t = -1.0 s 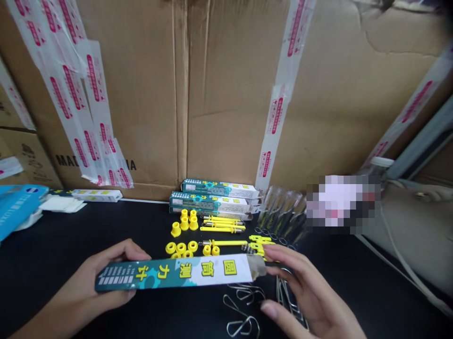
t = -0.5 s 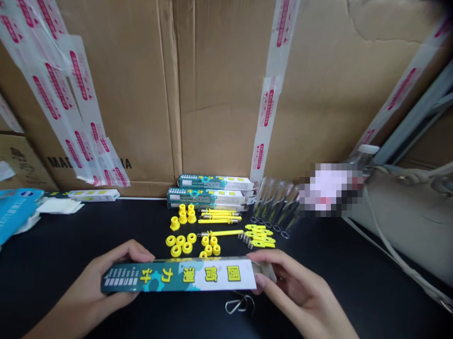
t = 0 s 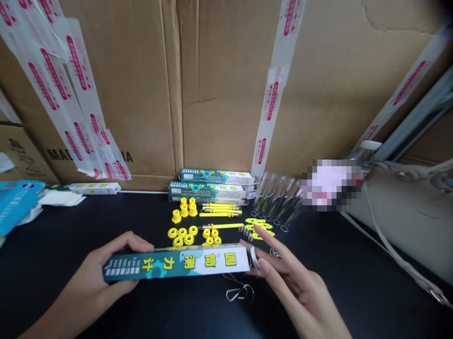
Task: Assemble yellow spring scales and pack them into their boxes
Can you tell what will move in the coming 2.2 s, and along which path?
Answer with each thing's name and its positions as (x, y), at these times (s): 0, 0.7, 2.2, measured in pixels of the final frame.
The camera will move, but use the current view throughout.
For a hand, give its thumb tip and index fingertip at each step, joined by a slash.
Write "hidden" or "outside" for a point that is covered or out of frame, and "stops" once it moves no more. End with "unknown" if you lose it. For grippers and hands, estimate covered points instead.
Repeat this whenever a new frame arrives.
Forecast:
teal and white spring scale box: (178, 263) (176, 268) (176, 243)
left hand: (143, 266)/(145, 254) (139, 264)/(140, 260) (154, 259)/(156, 236)
right hand: (260, 262)/(252, 230) (250, 261)/(258, 265) (266, 327)/(252, 238)

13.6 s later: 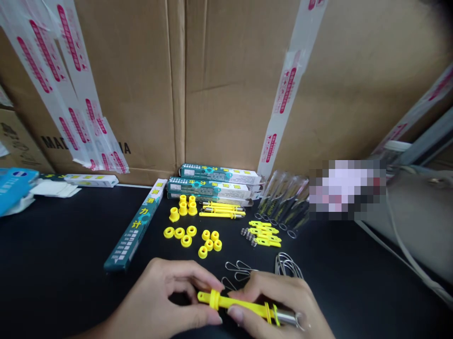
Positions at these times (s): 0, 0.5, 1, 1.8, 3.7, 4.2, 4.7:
yellow rod with metal spring: (249, 308) (250, 309) (251, 309) (256, 302) (199, 259) (201, 266) (200, 271)
yellow plastic ring cap: (214, 299) (215, 312) (214, 301) (213, 298) (200, 266) (201, 273) (201, 277)
left hand: (225, 323)/(222, 295) (226, 331)/(224, 309) (221, 304)/(224, 302) (221, 320)/(220, 299) (221, 270)/(209, 264) (224, 280)/(210, 271) (225, 293)/(210, 276)

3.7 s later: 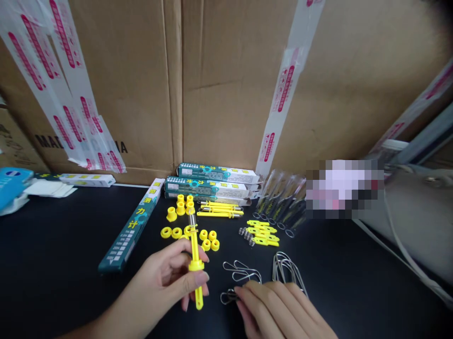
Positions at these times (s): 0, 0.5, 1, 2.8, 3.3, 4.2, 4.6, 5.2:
yellow rod with metal spring: (195, 259) (197, 266) (196, 272) (194, 272) (192, 262) (198, 278) (198, 278) (195, 275)
yellow plastic ring cap: (196, 266) (198, 273) (197, 277) (194, 275) (192, 263) (199, 285) stops
metal wire hook: hidden hidden (219, 325) hidden hidden hidden outside (220, 334)
left hand: (218, 271)/(206, 264) (221, 280)/(207, 271) (222, 294)/(207, 276) (217, 287)/(204, 271) (217, 274)/(203, 262) (224, 301)/(211, 281) (223, 299)/(210, 281) (223, 294)/(212, 279)

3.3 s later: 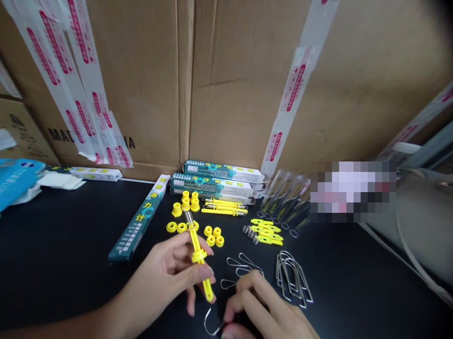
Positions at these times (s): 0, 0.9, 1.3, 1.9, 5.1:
yellow rod with metal spring: (199, 255) (204, 270) (205, 271) (202, 267) (212, 274)
yellow plastic ring cap: (199, 256) (206, 277) (206, 277) (205, 274) (212, 270)
metal wire hook: hidden hidden (217, 337) (225, 325) hidden
left hand: (224, 267)/(209, 256) (231, 292)/(217, 275) (230, 291)/(216, 274) (230, 286)/(218, 272) (236, 271)/(215, 281)

